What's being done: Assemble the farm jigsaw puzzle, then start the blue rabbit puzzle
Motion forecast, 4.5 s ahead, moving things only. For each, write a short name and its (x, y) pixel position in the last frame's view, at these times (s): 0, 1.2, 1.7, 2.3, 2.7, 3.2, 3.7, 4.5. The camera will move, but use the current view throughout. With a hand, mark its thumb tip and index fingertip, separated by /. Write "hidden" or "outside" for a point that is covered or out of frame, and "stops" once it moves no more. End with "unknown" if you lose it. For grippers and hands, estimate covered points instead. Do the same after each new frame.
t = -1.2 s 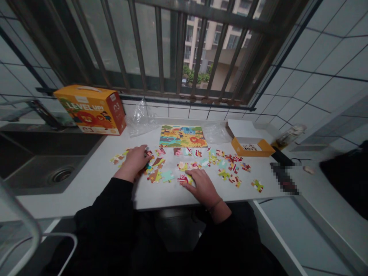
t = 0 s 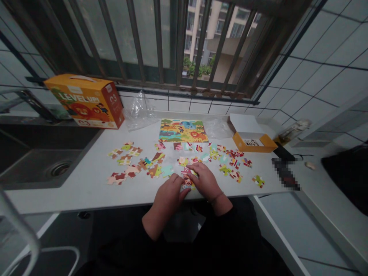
red cap puzzle piece: (187, 172) (188, 176) (201, 174) (188, 168) (186, 168) (186, 167) (187, 166) (184, 161)
farmer face puzzle piece: (187, 182) (189, 186) (200, 181) (188, 177) (188, 177) (187, 176) (188, 176) (184, 167)
teal overalls puzzle piece: (147, 163) (171, 173) (184, 184) (191, 187) (190, 187) (192, 187) (192, 187) (185, 176)
lime and pale pink puzzle piece: (183, 160) (183, 160) (183, 160) (183, 160) (183, 160) (183, 160) (183, 160) (165, 158)
yellow, pink and red puzzle piece: (195, 160) (195, 160) (195, 160) (195, 160) (195, 160) (195, 160) (195, 160) (205, 159)
left hand: (187, 189)/(184, 185) (168, 172)/(164, 170) (181, 198)/(185, 193) (188, 197)/(195, 198) (185, 197)/(194, 197) (182, 198)/(195, 197) (186, 199)/(190, 193) (172, 172)/(170, 162)
right hand: (188, 174)/(185, 168) (189, 202)/(187, 183) (204, 186)/(198, 179) (196, 184)/(187, 176) (194, 184)/(186, 182) (199, 186)/(185, 182) (201, 186)/(191, 182) (207, 172)/(202, 164)

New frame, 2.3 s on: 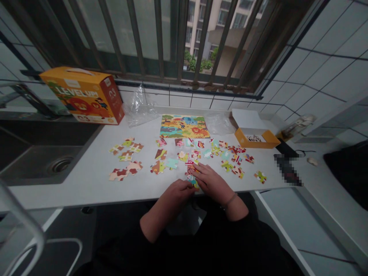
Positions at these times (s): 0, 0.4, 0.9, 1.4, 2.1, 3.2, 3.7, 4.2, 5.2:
red cap puzzle piece: (191, 163) (189, 164) (189, 163) (190, 162) (186, 154) stops
farmer face puzzle piece: (190, 172) (190, 172) (189, 171) (190, 172) (185, 163) stops
teal overalls puzzle piece: (193, 182) (192, 182) (194, 183) (194, 182) (186, 171) stops
lime and pale pink puzzle piece: (183, 156) (183, 156) (183, 156) (183, 156) (166, 153) (162, 152) stops
yellow, pink and red puzzle piece: (195, 156) (195, 156) (195, 156) (195, 156) (207, 155) stops
pale turquoise puzzle piece: (172, 163) (172, 163) (172, 163) (172, 163) (172, 162) (164, 163) stops
left hand: (190, 192)/(197, 194) (187, 193)/(195, 192) (184, 194)/(197, 192) (188, 195)/(192, 189) (174, 168)/(171, 158) unknown
right hand: (198, 180)/(188, 172) (196, 180)/(188, 178) (201, 181)/(187, 177) (203, 181)/(192, 178) (209, 168)/(204, 160) (188, 180)/(189, 174) (188, 180)/(189, 174) (208, 174)/(204, 175) (213, 159)/(211, 153)

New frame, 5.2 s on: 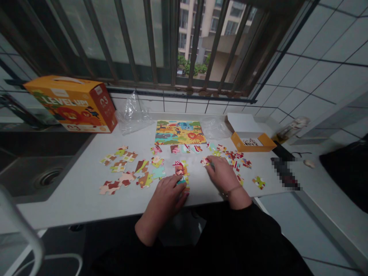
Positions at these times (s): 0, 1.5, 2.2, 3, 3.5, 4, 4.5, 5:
yellow, pink and red puzzle piece: (205, 162) (190, 171) (191, 171) stops
green and brown puzzle piece: (144, 180) (144, 180) (144, 180) (145, 181) (144, 186) (147, 190) (141, 181) (140, 179)
left hand: (185, 193)/(186, 188) (184, 191)/(185, 189) (185, 191)/(186, 189) (149, 183)/(144, 174) (145, 190)/(137, 189) (146, 199)/(148, 190) (136, 188)/(137, 184) (175, 202)/(183, 190)
right hand: (210, 166)/(208, 160) (191, 169)/(193, 170) (192, 183)/(188, 174) (187, 191)/(185, 187) (188, 190)/(185, 186) (189, 190)/(186, 186) (189, 190)/(186, 187) (189, 189)/(187, 183)

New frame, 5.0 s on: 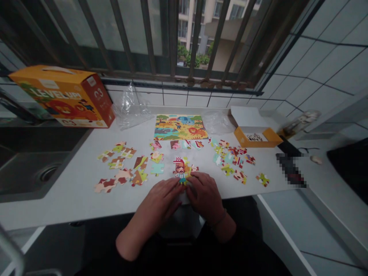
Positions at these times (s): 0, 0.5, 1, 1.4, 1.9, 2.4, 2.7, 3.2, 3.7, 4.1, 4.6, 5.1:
red barn window puzzle piece: (250, 159) (253, 160) (255, 160) (203, 169) (175, 184) (167, 183) (166, 177) (167, 173) (167, 173) (165, 183) stops
left hand: (175, 200)/(183, 188) (179, 200)/(186, 188) (179, 201)/(186, 188) (178, 198)/(182, 185) (169, 189)/(172, 185) (168, 186)/(170, 176) (163, 177)/(165, 173) (164, 173)/(167, 168) (162, 172)/(168, 168) (163, 174)/(171, 170) (167, 192)/(162, 177) (165, 190)/(164, 180)
right hand: (189, 187)/(187, 180) (239, 164)/(237, 160) (253, 162)/(255, 162) (206, 167)/(207, 166) (179, 177)/(177, 170) (171, 173)/(169, 170) (188, 170)/(186, 170) (186, 179)/(182, 177) (187, 177)/(185, 176) (189, 176)/(186, 176) stops

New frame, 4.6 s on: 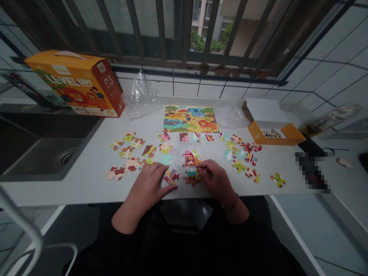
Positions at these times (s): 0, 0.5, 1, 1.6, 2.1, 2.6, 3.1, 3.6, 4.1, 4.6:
red barn window puzzle piece: (172, 176) (175, 175) (163, 174) (166, 170) (167, 170) hidden hidden hidden hidden hidden
left hand: (175, 183)/(170, 168) (173, 181)/(173, 172) (161, 179)/(163, 171) (166, 181)/(170, 174) (172, 175)/(168, 163) (174, 180)/(173, 175) stops
right hand: (199, 170)/(197, 169) (198, 171)/(196, 171) (196, 172)/(194, 172) (195, 192)/(192, 192) (197, 195)/(196, 197) (223, 180)/(220, 180) (245, 159)/(242, 158) (250, 162)/(245, 158) (247, 185)/(244, 179) (227, 181)/(225, 173)

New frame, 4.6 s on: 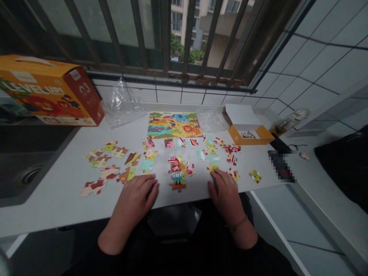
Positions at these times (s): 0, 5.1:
left hand: (158, 187)/(158, 184) (145, 189)/(150, 180)
right hand: (211, 183)/(209, 176) (156, 259)/(159, 251)

